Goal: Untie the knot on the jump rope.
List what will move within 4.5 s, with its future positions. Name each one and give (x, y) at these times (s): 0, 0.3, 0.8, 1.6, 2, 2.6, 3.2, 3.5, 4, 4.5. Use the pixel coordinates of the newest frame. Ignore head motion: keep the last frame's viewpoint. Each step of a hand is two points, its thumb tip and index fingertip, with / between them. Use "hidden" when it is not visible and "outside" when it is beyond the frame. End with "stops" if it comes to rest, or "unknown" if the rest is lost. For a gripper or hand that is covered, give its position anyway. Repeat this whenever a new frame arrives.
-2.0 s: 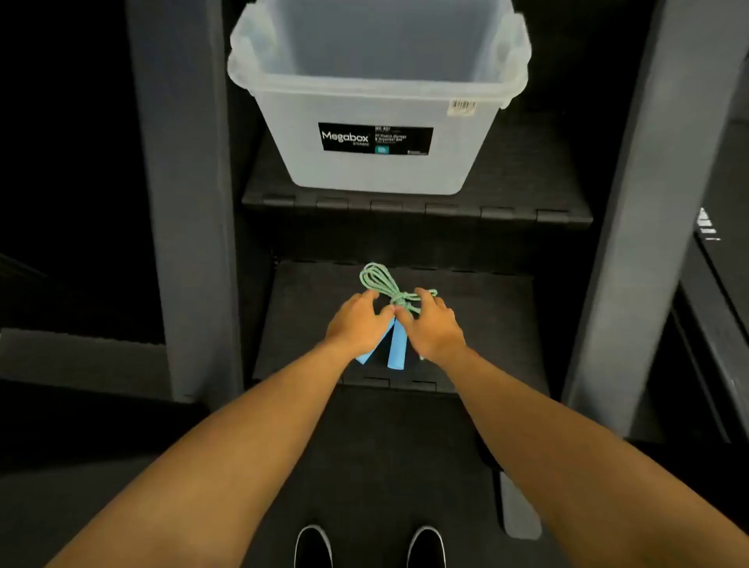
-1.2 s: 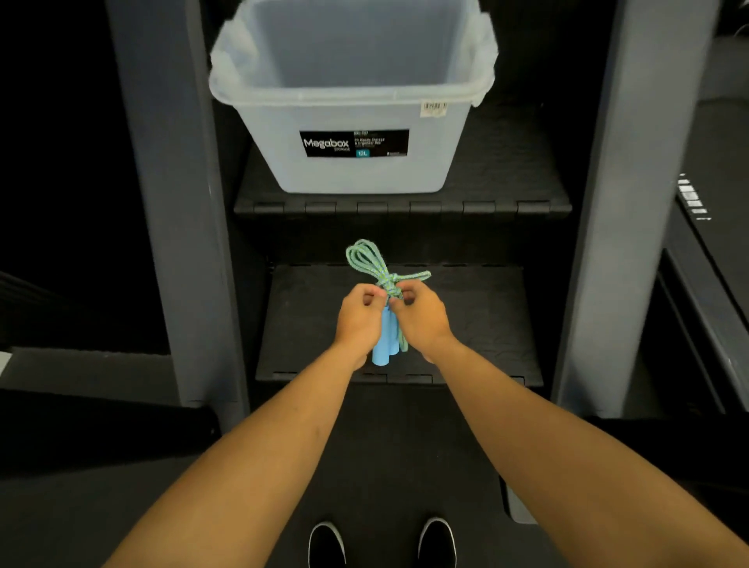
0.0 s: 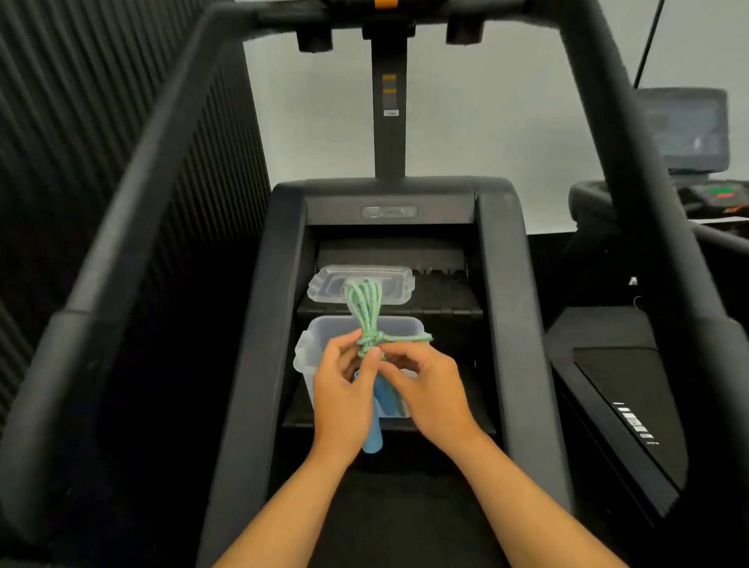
green jump rope with blue handles: (373, 355) (339, 302) (323, 258) (372, 254) (365, 249) (371, 229) (366, 227) (364, 227) (368, 233) (357, 231)
left hand: (376, 348)/(370, 333) (341, 300)/(334, 283) (334, 261)/(327, 243) (377, 231)/(382, 221) (367, 217)/(371, 213) (377, 206)/(382, 196) (355, 189)/(361, 185) (354, 194)/(359, 193) (364, 203)/(367, 198) (348, 200)/(354, 191)
right hand: (379, 362)/(374, 349) (354, 310)/(348, 298) (341, 257)/(335, 229) (388, 234)/(383, 220) (384, 221)/(380, 207) (387, 207)/(385, 195) (392, 202)/(388, 188) (390, 204)/(386, 189) (388, 211)/(382, 196) (382, 204)/(372, 186)

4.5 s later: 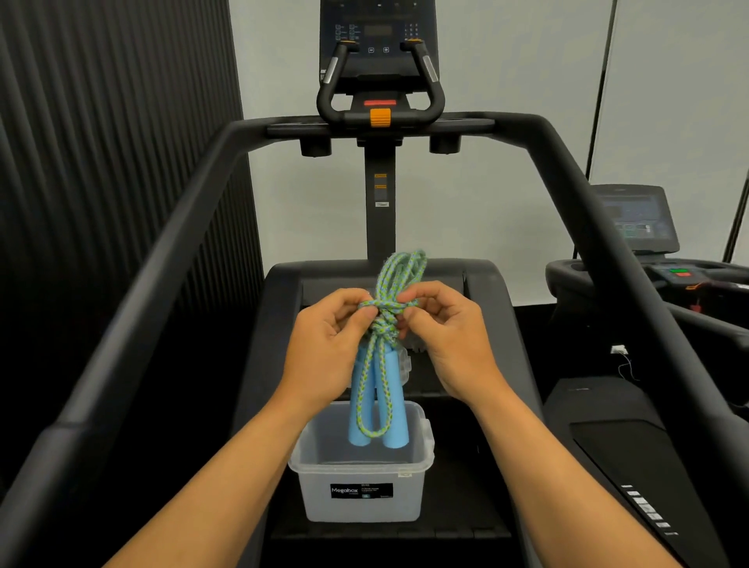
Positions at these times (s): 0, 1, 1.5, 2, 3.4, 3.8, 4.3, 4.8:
green jump rope with blue handles: (383, 343) (386, 340) (385, 322) (387, 323) (367, 330) (368, 337) stops
left hand: (369, 309)/(378, 304) (378, 316)/(380, 312) (372, 283)/(372, 294) (375, 278)/(397, 277) (368, 311)/(373, 298) (377, 312)/(375, 300) (358, 300)/(356, 299) (358, 292)/(371, 297)
right hand: (401, 312)/(397, 302) (402, 297)/(402, 294) (405, 285)/(399, 279) (407, 286)/(404, 279) (439, 272)/(450, 264) (377, 313)/(390, 287) (430, 298)/(432, 280) (379, 308)/(375, 300)

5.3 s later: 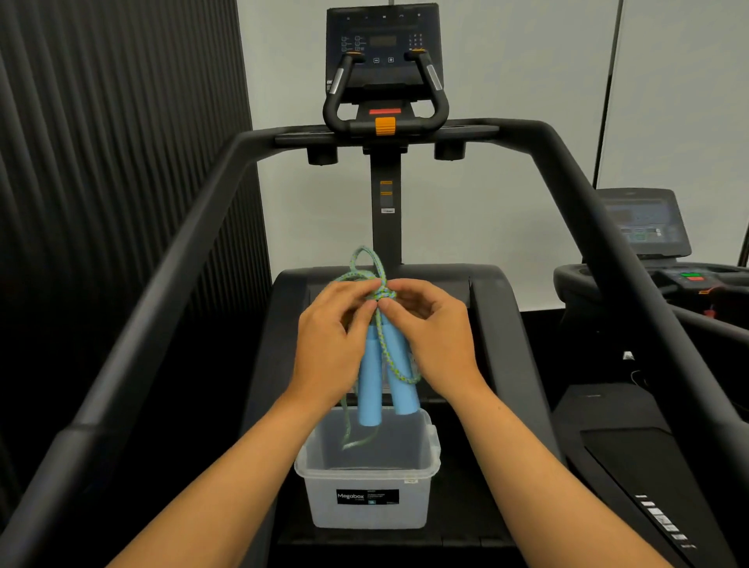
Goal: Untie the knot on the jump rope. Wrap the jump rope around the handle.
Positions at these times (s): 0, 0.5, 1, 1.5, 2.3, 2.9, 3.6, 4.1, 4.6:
green jump rope with blue handles: (382, 337) (381, 335) (384, 333) (388, 331) (391, 326) (390, 328) (397, 340) (374, 331) (374, 341)
left hand: (368, 301)/(380, 279) (370, 293)/(377, 283) (365, 294)/(377, 283) (376, 287)/(385, 281) (370, 277)/(374, 282) (367, 288)/(377, 310) (419, 297)/(422, 315) (388, 292)/(371, 318) (389, 324)/(378, 340)
right hand: (383, 302)/(385, 288) (384, 297)/(384, 282) (391, 294)/(391, 280) (392, 296)/(393, 282) (402, 297)/(405, 284) (405, 295)/(407, 283) (396, 287)/(395, 277) (388, 306)/(384, 278) (453, 276)/(441, 267)

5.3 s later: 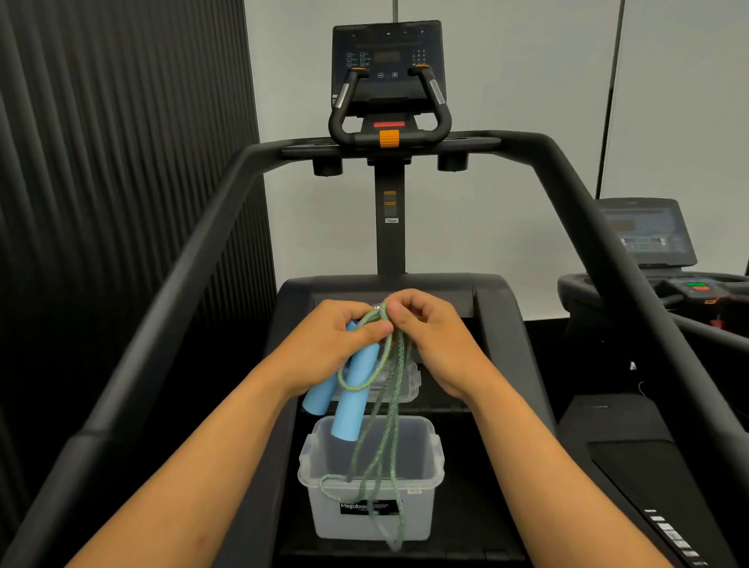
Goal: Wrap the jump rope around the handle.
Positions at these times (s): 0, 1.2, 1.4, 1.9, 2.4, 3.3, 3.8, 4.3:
green jump rope with blue handles: (372, 358) (369, 355) (363, 355) (354, 361) (353, 352) (371, 349) (373, 346) (373, 357)
left hand: (393, 322)/(380, 341) (381, 293)/(375, 323) (385, 296)/(372, 322) (374, 330)/(369, 337) (365, 290)/(361, 309) (364, 308)/(367, 328) (380, 363)/(373, 365) (394, 347)/(426, 325)
right hand: (388, 304)/(380, 313) (380, 299)/(359, 309) (374, 305)/(367, 317) (388, 302)/(380, 319) (353, 311)/(365, 326) (368, 304)/(358, 301) (371, 294)/(373, 309) (380, 322)/(370, 333)

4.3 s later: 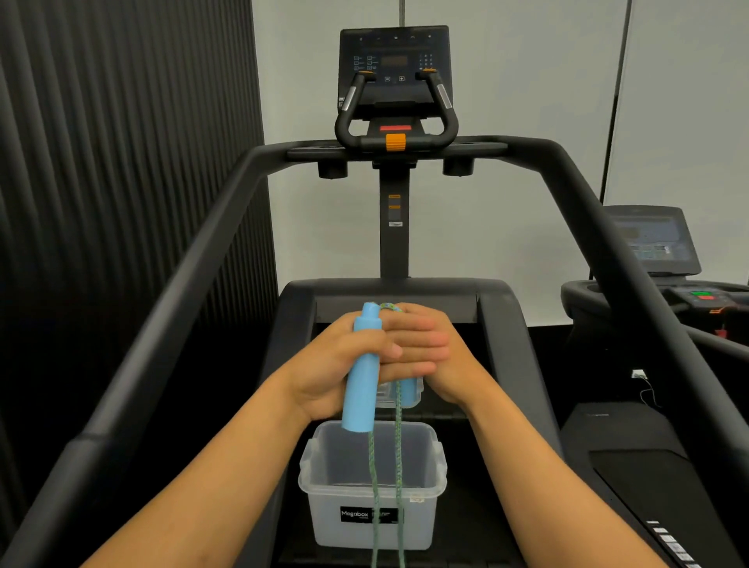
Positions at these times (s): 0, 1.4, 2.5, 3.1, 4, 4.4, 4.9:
green jump rope with blue handles: (382, 364) (394, 357) (376, 353) (389, 360) (383, 355) (381, 344) (381, 355)
left hand: (405, 355)/(437, 333) (386, 387)/(409, 379) (391, 329)/(434, 311) (409, 355)/(450, 346) (375, 364)/(396, 354) (369, 366)/(394, 351) (384, 354)/(427, 325)
right hand: (389, 329)/(379, 339) (400, 313)/(411, 323) (405, 332)/(374, 311) (409, 322)/(389, 341) (391, 314)/(396, 336) (403, 292)/(404, 309) (401, 340)/(379, 346)

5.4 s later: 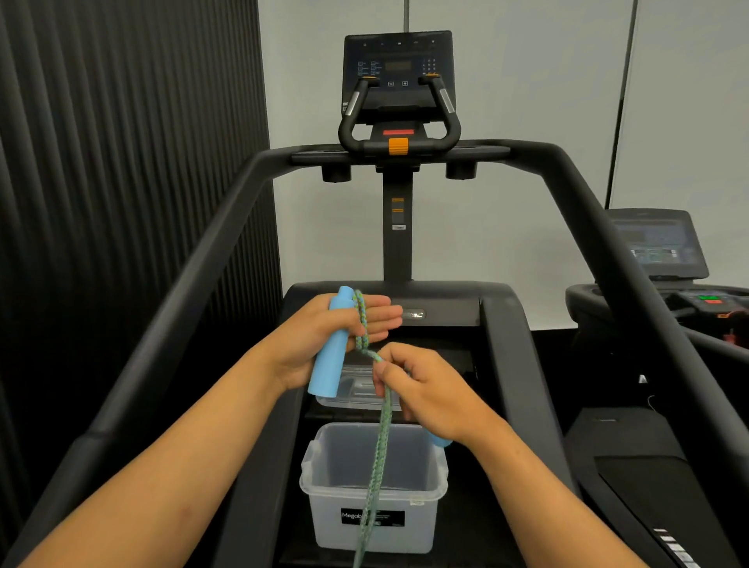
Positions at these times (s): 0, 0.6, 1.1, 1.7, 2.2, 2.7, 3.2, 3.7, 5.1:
green jump rope with blue handles: (362, 348) (386, 354) (371, 347) (376, 352) (386, 357) (361, 323) (383, 346) (376, 331) (379, 333)
left hand: (365, 331)/(390, 304) (379, 378)/(414, 353) (374, 340)/(407, 307) (374, 373)/(377, 367) (379, 374)/(417, 354) (356, 313)/(384, 282) (376, 365)/(408, 341) (374, 333)/(408, 295) (373, 337)/(408, 304)
right hand: (376, 362)/(381, 388) (404, 296)/(406, 319) (383, 351)/(379, 378) (385, 326)/(391, 349) (402, 295)/(400, 320) (379, 347)/(380, 375) (404, 289)/(406, 313) (384, 339)/(380, 365) (376, 349)/(369, 374)

